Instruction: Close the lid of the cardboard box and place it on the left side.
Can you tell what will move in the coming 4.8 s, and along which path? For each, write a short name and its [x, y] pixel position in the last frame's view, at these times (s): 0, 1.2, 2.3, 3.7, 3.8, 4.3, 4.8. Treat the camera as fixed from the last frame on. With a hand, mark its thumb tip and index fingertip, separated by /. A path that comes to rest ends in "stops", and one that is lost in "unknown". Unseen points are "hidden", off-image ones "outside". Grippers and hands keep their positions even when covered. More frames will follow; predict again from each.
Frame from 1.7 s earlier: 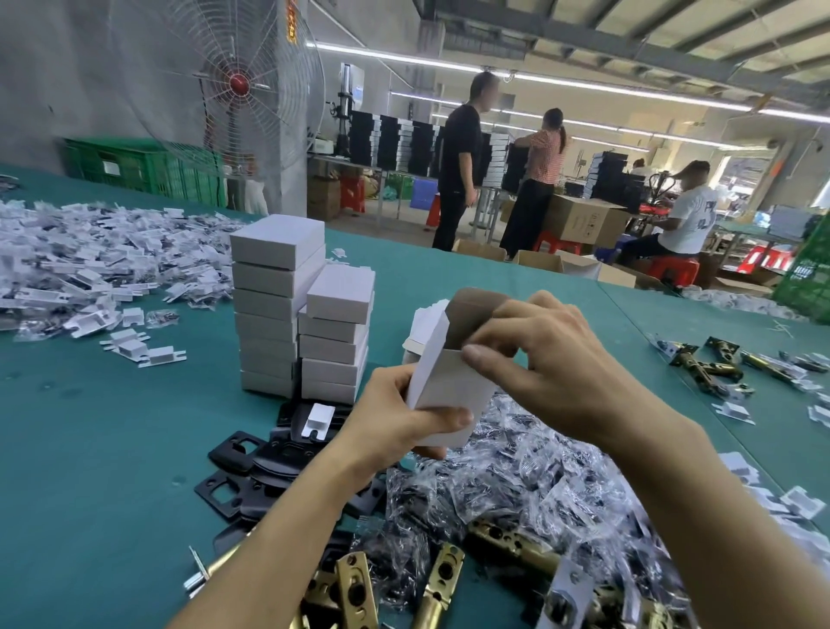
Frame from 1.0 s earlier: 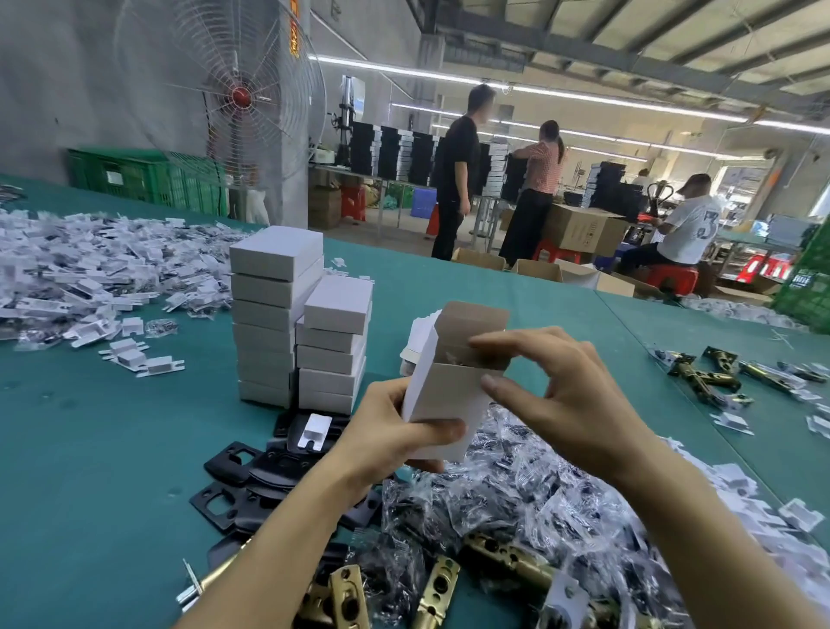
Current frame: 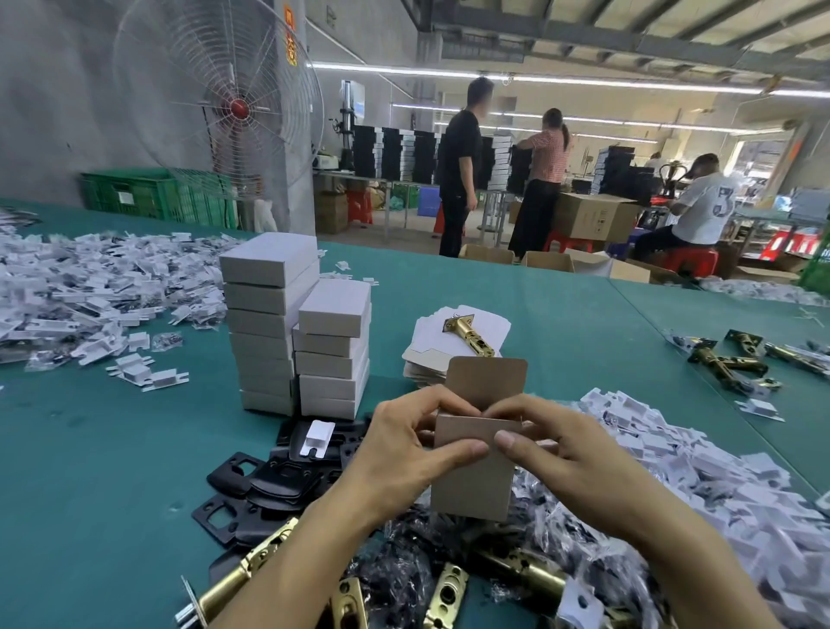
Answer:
white cardboard box: [475, 462] [473, 460] [469, 461] [469, 460] [472, 452] [474, 372] [340, 285]
left hand: [491, 442]/[480, 413] [467, 404]/[449, 389] [447, 403]/[451, 389] [468, 416]/[458, 397] [478, 415]/[464, 373] [454, 364]/[435, 368] [361, 284]/[334, 290]
right hand: [493, 433]/[479, 421] [490, 414]/[499, 406] [487, 410]/[494, 410] [485, 425]/[471, 405] [497, 414]/[484, 394] [526, 372]/[523, 357] [482, 404]/[474, 378]

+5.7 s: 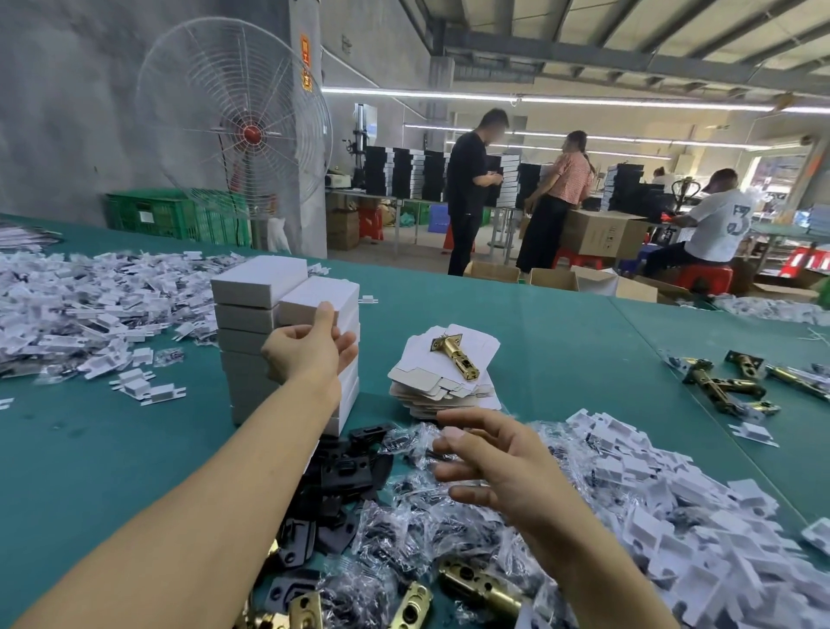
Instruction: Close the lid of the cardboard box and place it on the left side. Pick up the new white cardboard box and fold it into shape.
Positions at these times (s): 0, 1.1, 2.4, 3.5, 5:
white cardboard box: [438, 361] [435, 357] [442, 346] [435, 333] [416, 466]
golden lock latch: [455, 357] [458, 346] [478, 320] [432, 345] [401, 355]
left hand: [324, 304]/[319, 325] [442, 390]/[415, 375] [389, 361]/[400, 355] [380, 348]/[383, 358] [440, 431]/[478, 423]
right hand: [442, 434]/[434, 422] [470, 362]/[453, 350] [486, 326]/[479, 315] [457, 319]/[442, 336] [412, 460]/[442, 405]

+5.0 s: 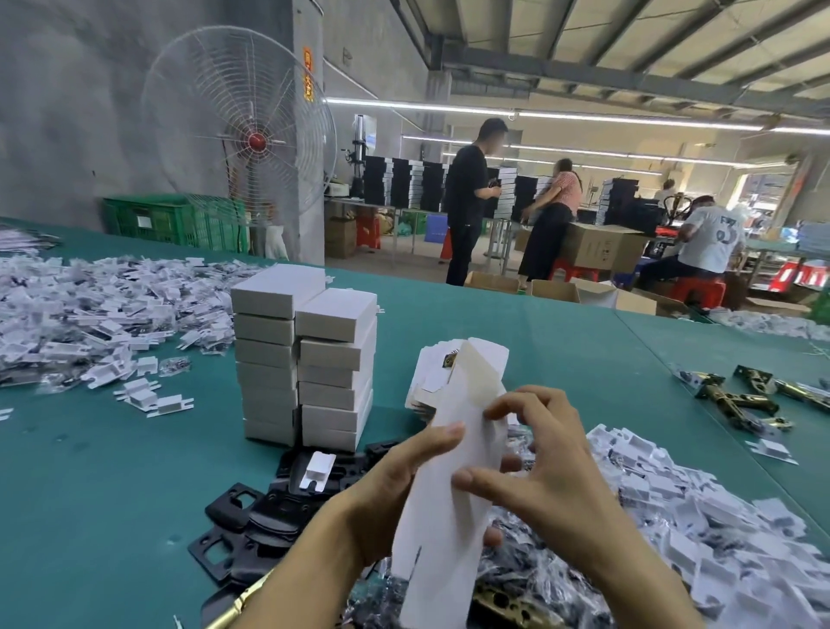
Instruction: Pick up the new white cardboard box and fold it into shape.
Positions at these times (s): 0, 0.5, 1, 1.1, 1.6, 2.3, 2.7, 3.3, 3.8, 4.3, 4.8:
white cardboard box: [451, 486] [441, 491] [424, 493] [423, 495] [419, 494] [505, 492] [505, 503] [473, 489] [470, 499] [485, 475] [482, 464]
right hand: [449, 481]/[479, 422] [470, 471]/[493, 441] [457, 475]/[471, 426] [459, 478]/[475, 398] [463, 456]/[456, 396] [517, 391]/[513, 436] [510, 403]/[506, 440] [493, 466]/[510, 447] [484, 467]/[516, 385] [503, 421]/[488, 423] [505, 423]/[506, 417]

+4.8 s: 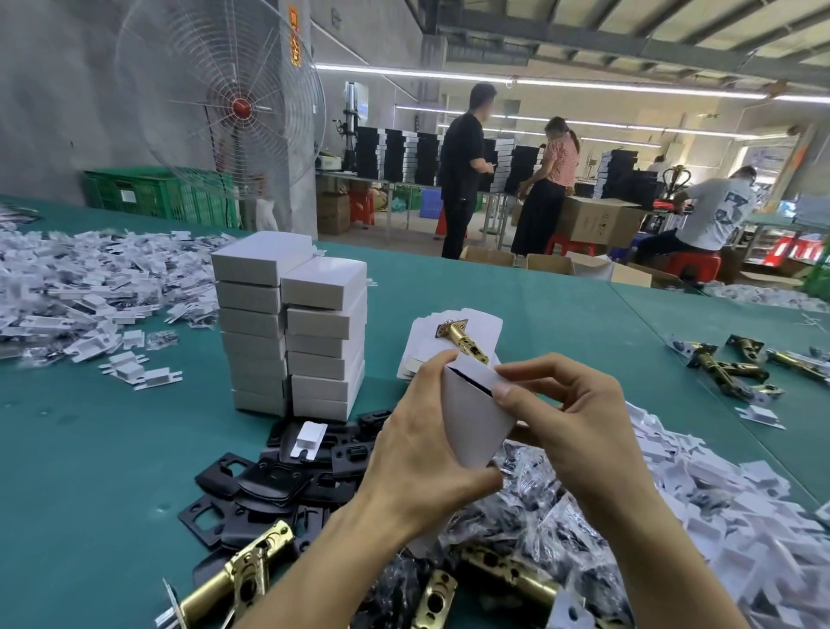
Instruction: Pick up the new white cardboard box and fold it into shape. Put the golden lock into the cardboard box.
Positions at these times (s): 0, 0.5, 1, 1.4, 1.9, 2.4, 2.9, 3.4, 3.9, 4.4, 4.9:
white cardboard box: [472, 428] [462, 416] [464, 418] [454, 412] [459, 368] [410, 366] [411, 346] [415, 363] [467, 403] [486, 413] [449, 375]
golden lock latch: [512, 575] [512, 575] [512, 575] [512, 575] [512, 575] [512, 575] [473, 560] [513, 537] [568, 355] [534, 372] hidden
left hand: [504, 471]/[463, 352] [493, 459]/[460, 342] [497, 459]/[468, 351] [492, 448]/[453, 369] [418, 325]/[471, 372] [431, 380]/[432, 334] [435, 365]/[419, 336] [439, 393]/[423, 365] [482, 465]/[484, 407] [487, 464]/[503, 418] [470, 425]/[464, 388]
right hand: [496, 387]/[497, 381] [494, 398]/[474, 374] [504, 419]/[493, 397] [465, 411]/[455, 380] [469, 406]/[473, 351] [443, 492]/[431, 451] [480, 580]/[468, 518] [483, 524]/[490, 481] [576, 329]/[622, 311] [538, 336]/[565, 328] [520, 344]/[506, 340]

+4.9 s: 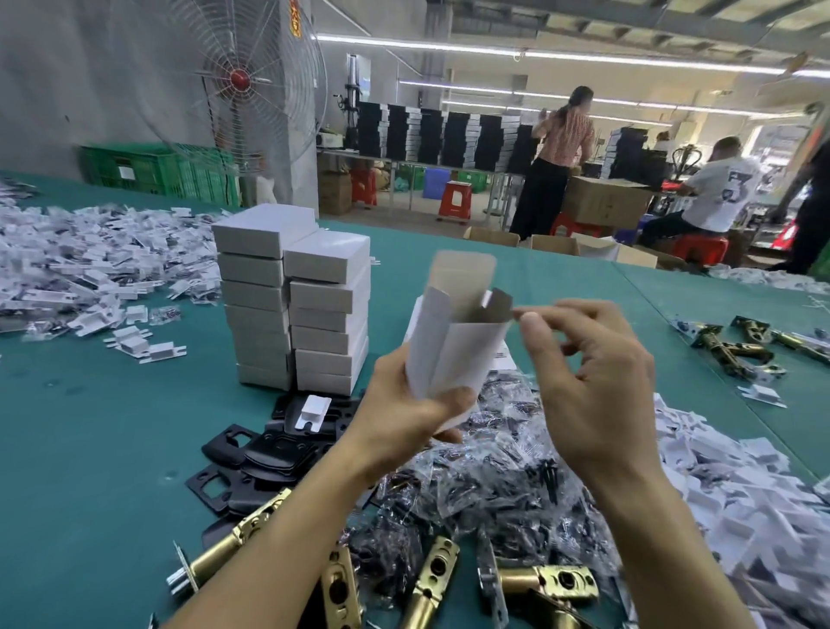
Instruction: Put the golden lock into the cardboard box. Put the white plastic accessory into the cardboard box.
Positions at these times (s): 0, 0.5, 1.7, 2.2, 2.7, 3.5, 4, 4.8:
white cardboard box: [454, 348] [408, 326] [441, 344] [436, 341] [458, 360] [464, 368] [477, 390] [430, 314]
golden lock latch: hidden hidden [419, 340] [411, 339] [437, 358] [448, 371] [467, 391] hidden
white plastic accessory: hidden hidden hidden hidden [609, 342] [626, 390] [525, 354] hidden
left hand: [474, 397]/[469, 360] [447, 355]/[433, 336] [477, 396]/[464, 368] [468, 399]/[457, 375] [480, 429]/[476, 393] [481, 434]/[479, 400] [490, 448]/[491, 422] [454, 369]/[439, 349]
right hand: [527, 315]/[513, 311] [648, 460]/[623, 432] [689, 466]/[620, 437] [679, 493]/[617, 445] [594, 343]/[603, 285] [598, 401]/[605, 373] [522, 378]/[525, 327] [512, 388]/[517, 389]

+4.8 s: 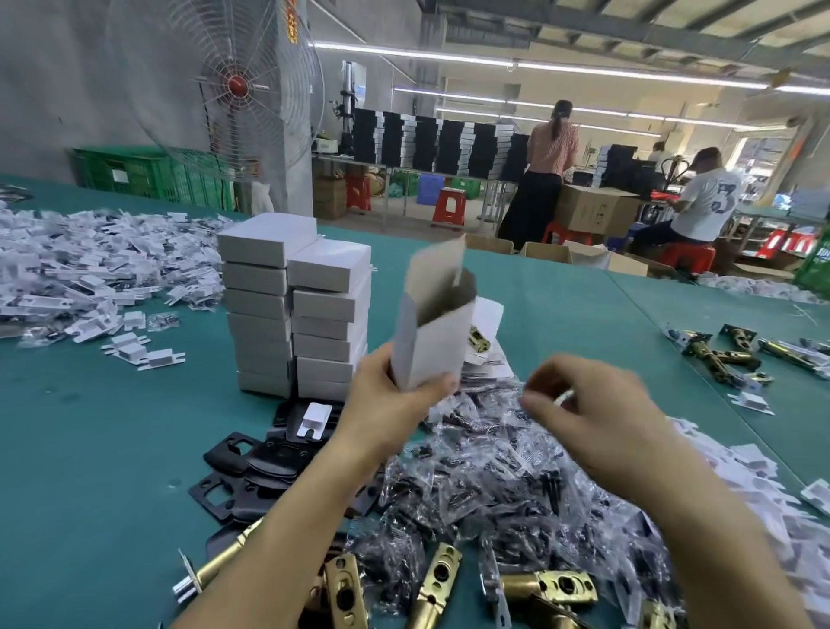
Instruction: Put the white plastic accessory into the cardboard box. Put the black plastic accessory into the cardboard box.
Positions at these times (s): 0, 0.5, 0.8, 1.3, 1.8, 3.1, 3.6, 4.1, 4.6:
white cardboard box: [433, 324] [378, 291] [383, 295] [425, 318] [445, 369] [471, 442] stops
black plastic plate accessory: hidden hidden hidden [516, 302] [463, 348] hidden hidden hidden hidden
left hand: [456, 378]/[442, 358] [403, 337]/[384, 315] [407, 342]/[389, 319] [435, 366]/[427, 333] [465, 412]/[461, 379] [484, 413]/[471, 385] [478, 405]/[481, 391] [477, 391]/[432, 373] [456, 380]/[461, 368]
right hand: [513, 397]/[518, 398] [367, 445]/[352, 417] [363, 444]/[369, 435] [529, 300]/[518, 278] [459, 335]/[438, 331] [489, 413]/[469, 390] [490, 408]/[516, 331] [499, 396]/[495, 384] [490, 398]/[487, 379]

